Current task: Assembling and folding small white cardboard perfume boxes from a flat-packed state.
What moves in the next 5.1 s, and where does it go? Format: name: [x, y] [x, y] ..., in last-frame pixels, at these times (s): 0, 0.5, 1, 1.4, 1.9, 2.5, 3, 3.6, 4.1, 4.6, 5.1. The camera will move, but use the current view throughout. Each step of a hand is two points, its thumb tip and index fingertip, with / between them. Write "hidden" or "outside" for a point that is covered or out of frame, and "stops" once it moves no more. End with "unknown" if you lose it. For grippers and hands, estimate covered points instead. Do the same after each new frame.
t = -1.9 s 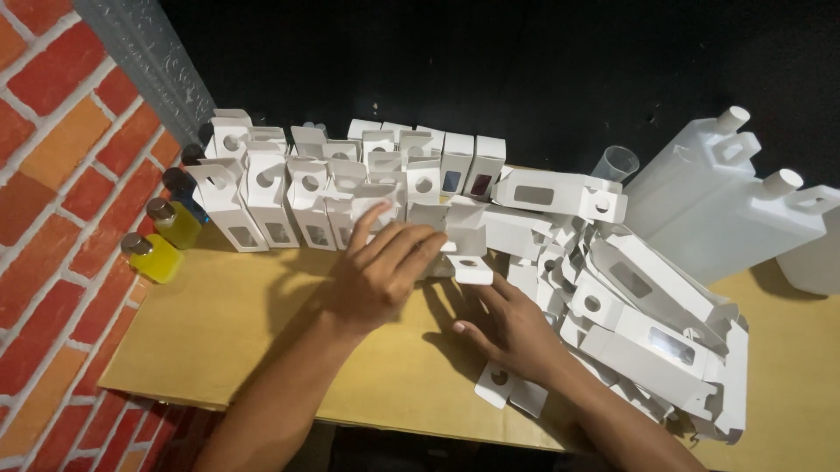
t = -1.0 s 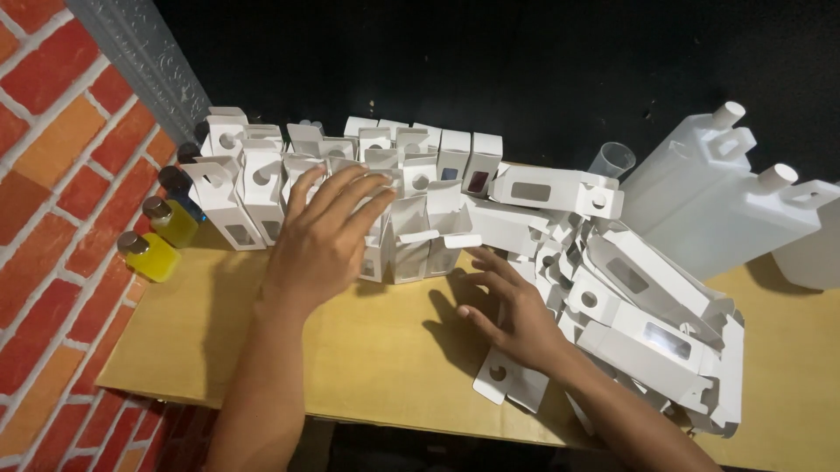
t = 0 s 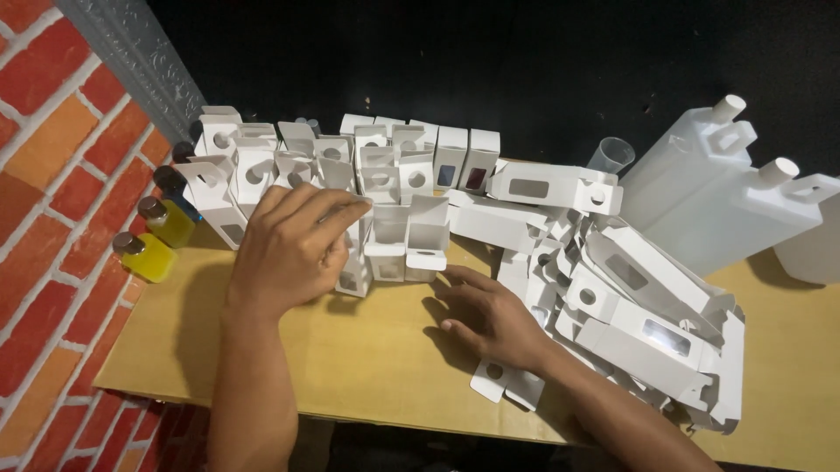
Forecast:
white cardboard window box blank: [493, 223] [493, 223] [493, 223] [493, 223] [493, 223] [501, 218] [526, 221] [556, 260] [543, 294] [531, 323] [532, 322]
open white window box: [353, 258] [343, 242] [332, 223] [329, 254] stops
left hand: [333, 230]/[364, 211] [402, 279]/[417, 230] [392, 348]/[402, 268] [468, 410]/[429, 345] [476, 372]/[452, 341] [480, 376]/[466, 341] [490, 365]/[477, 336] [505, 318]/[515, 297] [484, 303]/[502, 295] [490, 322]/[499, 322] [493, 336]/[482, 341]
right hand: [443, 324]/[438, 296] [446, 330]/[430, 284] [439, 340]/[424, 290] [443, 340]/[426, 288] [491, 284]/[489, 262] [504, 278]/[524, 258] [534, 267]/[543, 249] [582, 270]/[589, 278] [549, 323]/[598, 343] [526, 311]/[514, 306] [527, 325]/[526, 325]

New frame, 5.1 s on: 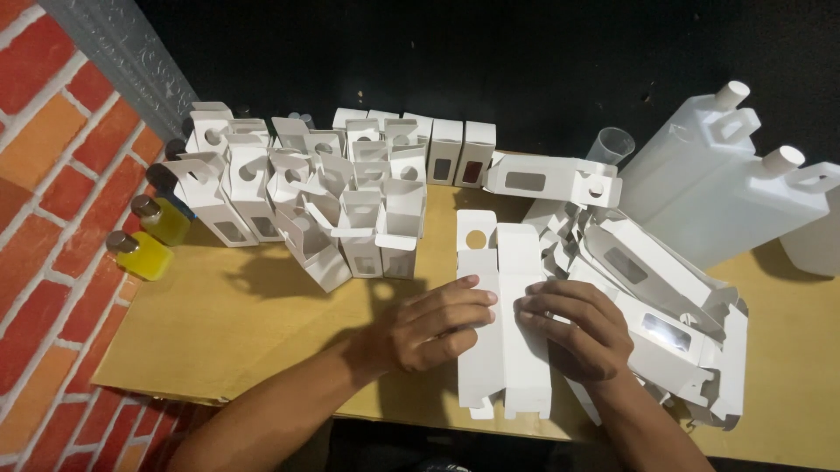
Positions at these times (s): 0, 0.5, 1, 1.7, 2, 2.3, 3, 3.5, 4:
white cardboard window box blank: [504, 321] [524, 321] [538, 264] [518, 270] [512, 270] [513, 266] [515, 277] [485, 263] [463, 264]
left hand: [484, 332]/[473, 337] [473, 330]/[475, 318] [486, 315]/[492, 292] [501, 347]/[503, 263] [494, 336]/[506, 273] [500, 348]/[488, 260] [505, 340]/[479, 255] [492, 327]/[469, 231] [489, 329]/[444, 225]
right hand: [519, 321]/[518, 321] [535, 320]/[542, 302] [550, 296]/[613, 247] [513, 338]/[532, 280] [499, 329]/[517, 287] [500, 339]/[528, 258] [496, 322]/[522, 248] [511, 339]/[524, 242] [484, 336]/[500, 293]

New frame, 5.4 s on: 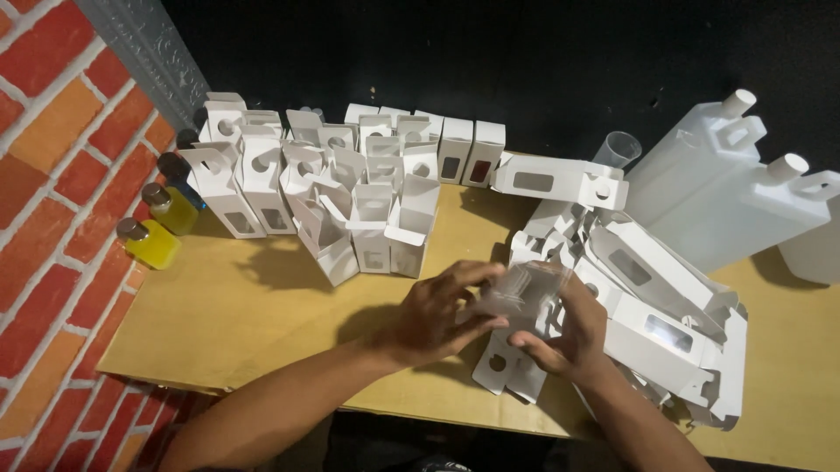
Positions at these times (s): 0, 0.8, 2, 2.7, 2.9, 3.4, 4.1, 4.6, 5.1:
white cardboard window box blank: [522, 296] [528, 334] [543, 309] [534, 267] [537, 284] [537, 313] [540, 316] [536, 276] [513, 269]
left hand: [503, 320]/[497, 265] [492, 308]/[514, 299] [478, 311]/[485, 283] [487, 305]/[476, 311] [497, 299]/[495, 299] [482, 292]/[505, 284] [486, 291]/[511, 279] [483, 299]/[494, 271] [502, 301]/[475, 215]
right hand: [511, 334]/[534, 272] [538, 329]/[526, 309] [562, 295]/[552, 312] [579, 309]/[597, 265] [544, 310]/[568, 280] [546, 334]/[542, 281] [545, 327]/[545, 281] [532, 310]/[544, 294] [537, 288]/[545, 263]

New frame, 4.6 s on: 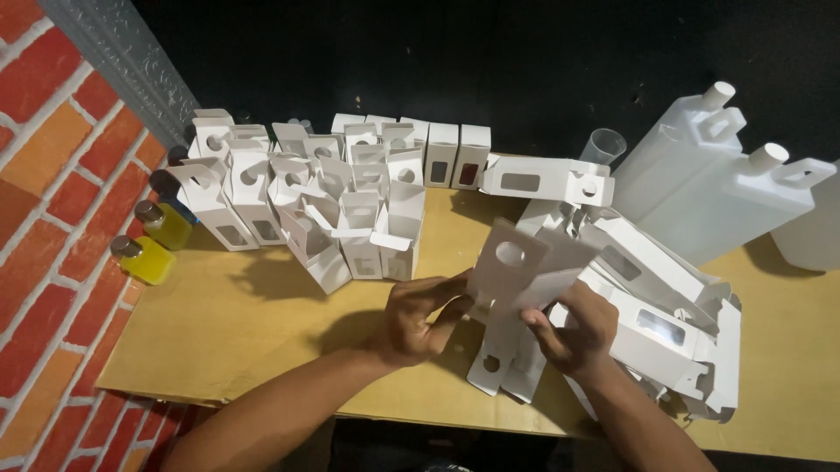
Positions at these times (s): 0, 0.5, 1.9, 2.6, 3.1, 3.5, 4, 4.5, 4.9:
white cardboard window box blank: [520, 275] [497, 269] [493, 278] [496, 273] [507, 271] [505, 277] [511, 273] [516, 306] [515, 309]
left hand: [469, 300]/[477, 272] [486, 301]/[456, 217] [454, 288]/[474, 268] [471, 278]/[486, 279] [479, 291]/[485, 257] [487, 306]/[478, 260] [491, 317]/[475, 260] [485, 312]/[492, 265] [483, 313]/[494, 268]
right hand: [518, 308]/[530, 292] [522, 287]/[529, 262] [500, 298]/[491, 265] [518, 289]/[515, 266] [518, 287]/[528, 264] [515, 301]/[535, 272] [523, 308]/[553, 260] [520, 343]/[538, 276] [519, 338]/[540, 277]

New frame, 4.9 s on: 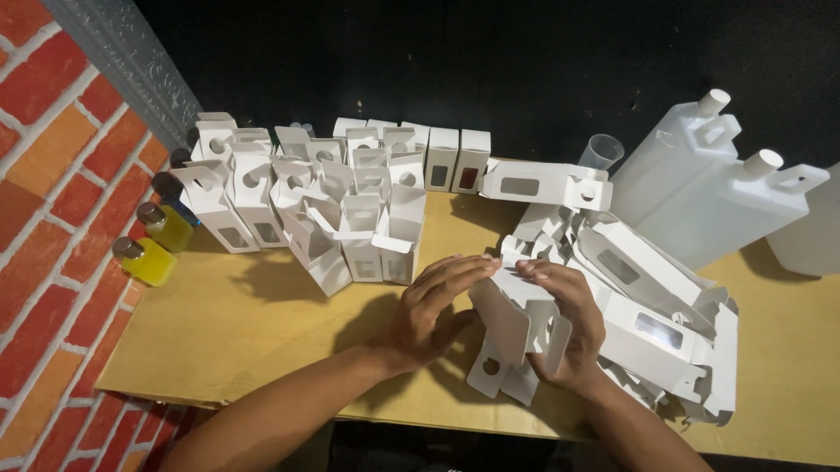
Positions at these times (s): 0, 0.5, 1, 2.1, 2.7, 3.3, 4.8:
white cardboard window box blank: [514, 311] [501, 278] [493, 275] [501, 293] [503, 282] [507, 296] [486, 306]
left hand: [483, 315]/[494, 270] [484, 307]/[497, 280] [459, 274]/[480, 262] [468, 283]/[466, 228] [470, 299]/[480, 240] [478, 312]/[487, 249] [471, 315]/[484, 273]
right hand: [518, 339]/[539, 279] [514, 322]/[539, 267] [521, 331]/[526, 260] [533, 320]/[518, 271] [524, 308]/[524, 253] [510, 340]/[521, 260] [517, 333]/[534, 300]

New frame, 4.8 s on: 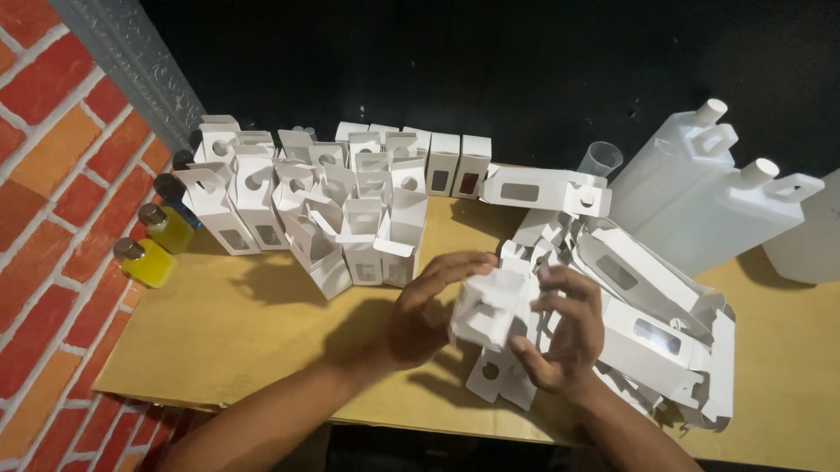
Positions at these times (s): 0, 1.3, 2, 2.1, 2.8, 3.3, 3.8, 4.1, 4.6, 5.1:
white cardboard window box blank: [487, 309] [484, 316] [487, 314] [487, 313] [488, 320] [490, 316] [482, 320] [485, 306] [500, 328] [505, 318]
left hand: [472, 318]/[485, 277] [460, 299]/[490, 304] [459, 289]/[491, 288] [459, 288]/[492, 286] [456, 300]/[500, 293] [466, 300]/[491, 281] [468, 313]/[494, 287] [473, 331]/[504, 293] [492, 347]/[492, 274] [486, 340]/[471, 289]
right hand: [518, 336]/[535, 304] [508, 364]/[515, 301] [515, 368]/[513, 298] [515, 363]/[514, 298] [500, 360]/[517, 308] [492, 347]/[512, 309] [525, 425]/[500, 334] [512, 360]/[516, 328] [507, 338]/[525, 289] [500, 317]/[527, 284]

